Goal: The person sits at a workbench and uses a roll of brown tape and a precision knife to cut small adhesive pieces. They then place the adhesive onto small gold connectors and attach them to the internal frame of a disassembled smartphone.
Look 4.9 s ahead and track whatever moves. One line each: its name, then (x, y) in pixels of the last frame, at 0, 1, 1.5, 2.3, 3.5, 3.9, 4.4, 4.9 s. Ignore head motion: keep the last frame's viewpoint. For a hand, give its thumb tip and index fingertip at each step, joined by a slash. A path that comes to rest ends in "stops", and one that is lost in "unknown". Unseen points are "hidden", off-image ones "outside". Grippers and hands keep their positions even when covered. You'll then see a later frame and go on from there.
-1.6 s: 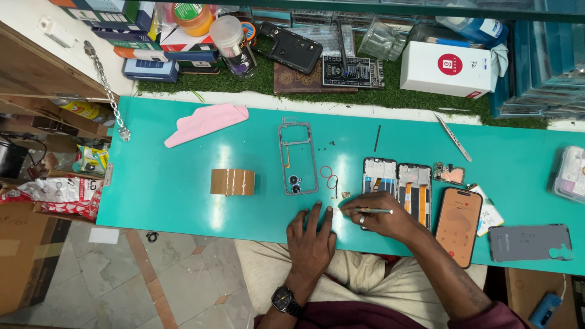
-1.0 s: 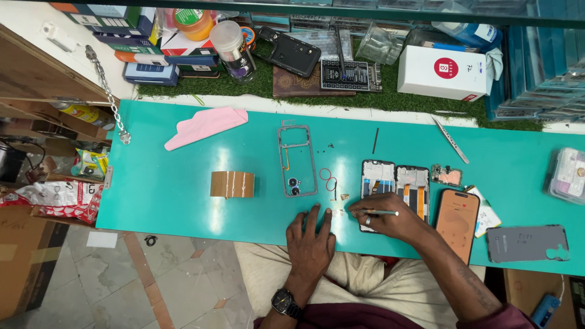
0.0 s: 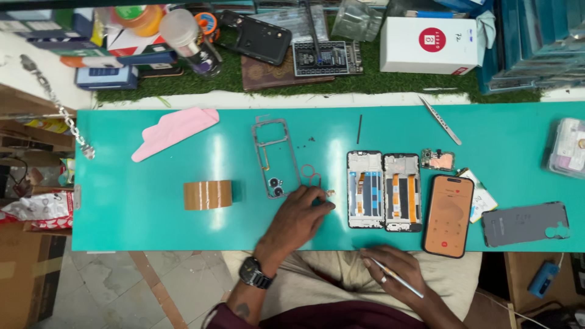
silver precision knife: (393, 275) (392, 273) (391, 272) (385, 268) (384, 264) stops
left hand: (322, 216)/(330, 207) (298, 223)/(315, 214) (299, 227)/(314, 217) (294, 223)/(313, 213) (306, 218)/(315, 209) (310, 214)/(311, 207) (315, 216)/(314, 211) (310, 216)/(308, 210)

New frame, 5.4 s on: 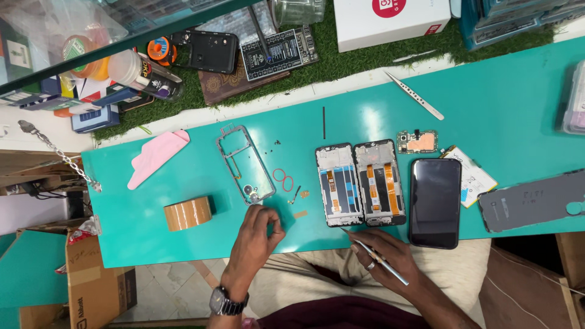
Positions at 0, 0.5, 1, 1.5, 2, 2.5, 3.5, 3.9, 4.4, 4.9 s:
silver precision knife: (377, 258) (377, 257) (378, 258) (380, 255) (390, 255) (397, 248) (396, 255) (395, 254) (382, 254) (385, 250)
tiny brown tape scrap: hidden hidden (281, 226) (348, 241) (359, 248) (370, 255) (360, 257) (361, 255) (349, 245) (351, 244)
left hand: (280, 227)/(275, 218) (273, 222)/(271, 215) (280, 230)/(276, 227) (347, 246)/(336, 240) (359, 251)/(348, 248) (360, 252)/(347, 248) (358, 257)/(350, 250) (360, 259)/(350, 253) (338, 250)/(335, 239) (341, 249)/(339, 236)
right hand: (355, 250)/(352, 233) (357, 249)/(353, 232) (356, 249)/(353, 233) (356, 253)/(355, 236) (363, 255)/(364, 251) (375, 246)/(369, 244) (367, 261)/(366, 253) (365, 259)/(365, 252) (357, 258)/(354, 237) (360, 247)/(361, 241)

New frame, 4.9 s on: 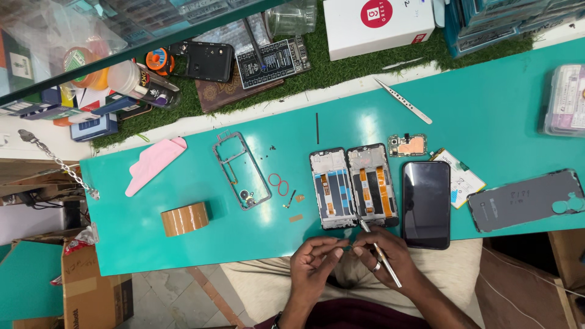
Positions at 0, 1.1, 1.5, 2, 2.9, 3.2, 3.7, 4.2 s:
silver precision knife: (380, 252) (378, 254) (371, 255) (365, 265) (520, 235) hidden hidden hidden
left hand: (337, 252)/(335, 240) (346, 252)/(343, 239) (343, 250)/(335, 233) (338, 252)/(326, 233) (307, 241)/(307, 230) (312, 241)/(311, 229) (317, 225)/(317, 221) (319, 247)/(319, 237)
right hand: (356, 250)/(357, 244) (354, 250)/(355, 240) (353, 252)/(351, 240) (351, 261)/(342, 239) (435, 251)/(450, 237) (534, 223)/(576, 216) (527, 140)/(572, 128) (533, 219)/(579, 215)

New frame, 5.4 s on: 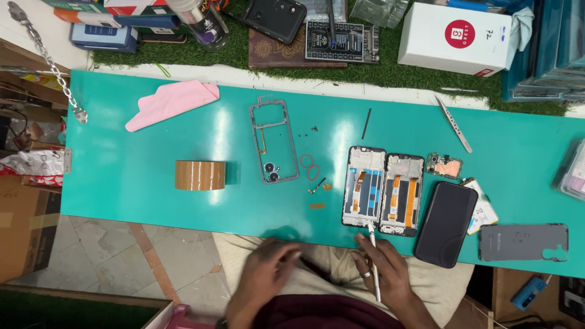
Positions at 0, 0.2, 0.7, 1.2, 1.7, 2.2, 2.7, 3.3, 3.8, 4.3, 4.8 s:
silver precision knife: (375, 261) (373, 261) (372, 262) (347, 254) (341, 247) stops
left hand: (296, 255)/(296, 246) (255, 252)/(255, 235) (307, 210)/(305, 201) (300, 212)/(300, 203) (303, 211)/(301, 201) (303, 211)/(301, 201) (303, 210)/(300, 201) (303, 211)/(300, 201) (303, 211)/(301, 201) (317, 222)/(319, 203) (318, 225)/(323, 205)
right hand: (355, 254)/(361, 235) (353, 254)/(357, 234) (355, 250)/(362, 228) (335, 242)/(343, 230) (334, 241)/(337, 228) (334, 242)/(336, 227) (334, 239)/(337, 226) stops

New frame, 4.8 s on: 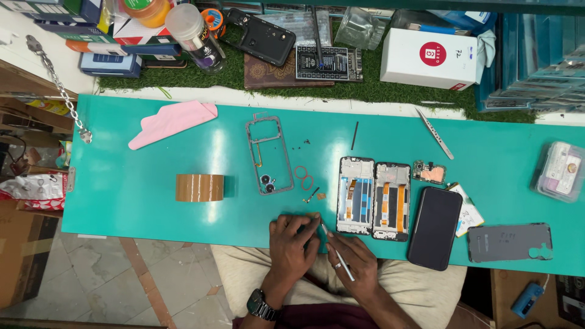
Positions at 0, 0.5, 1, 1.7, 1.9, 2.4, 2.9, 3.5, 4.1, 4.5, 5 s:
silver precision knife: (337, 251) (336, 252) (334, 251) (334, 252) (334, 251) (336, 252) (341, 255) (338, 241) (333, 230) stops
small brown tape strip: (314, 215) (314, 215) (314, 215) (314, 215) (314, 215) (311, 218) hidden hidden (319, 241) (323, 241) (351, 232)
left hand: (314, 235)/(319, 216) (312, 236)/(318, 219) (313, 233)/(315, 212) (313, 232)/(315, 213) (317, 226)/(315, 213) (323, 216)/(316, 217) (321, 216)/(311, 214) (311, 220)/(305, 217) (309, 239)/(315, 239) (315, 239)/(318, 238) (304, 210)/(297, 200)
right hand: (329, 246)/(330, 232) (328, 245)/(330, 231) (329, 246)/(330, 231) (329, 248)/(330, 234) (329, 247)/(330, 233) (329, 247)/(330, 234) (329, 253)/(331, 236) (333, 249)/(327, 228) (338, 240)/(323, 230) (335, 244)/(331, 240) (361, 234)/(354, 233)

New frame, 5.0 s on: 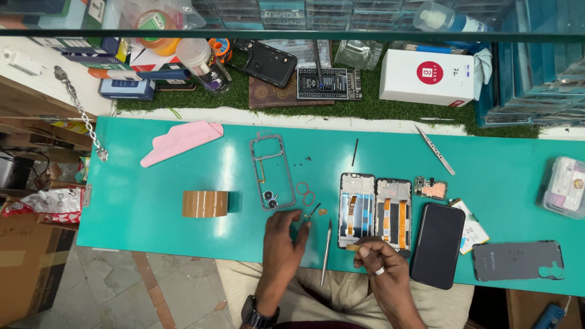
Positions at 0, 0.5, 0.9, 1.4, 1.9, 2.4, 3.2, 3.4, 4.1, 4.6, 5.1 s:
small brown tape strip: (354, 248) (355, 253) (361, 258) (369, 258) (376, 262) (378, 283) (374, 285) (373, 286) hidden hidden hidden
black flex cable with gold connector: (313, 211) (313, 214) (327, 235) (349, 267) (355, 272) (356, 266) (365, 271) stops
left hand: (308, 226)/(301, 215) (310, 224)/(304, 221) (323, 255)/(317, 243) (342, 271)/(335, 250) (341, 270)/(334, 248) (338, 264)/(344, 261) (350, 273)/(355, 273) (352, 272)/(357, 272) (356, 273)/(361, 272) stops
right hand: (364, 250)/(358, 249) (367, 257)/(361, 254) (375, 258)/(368, 255) (384, 259)/(373, 256) (389, 261)/(378, 261) (396, 283)/(389, 281) (375, 277)/(382, 271) (372, 282)/(378, 275) stops

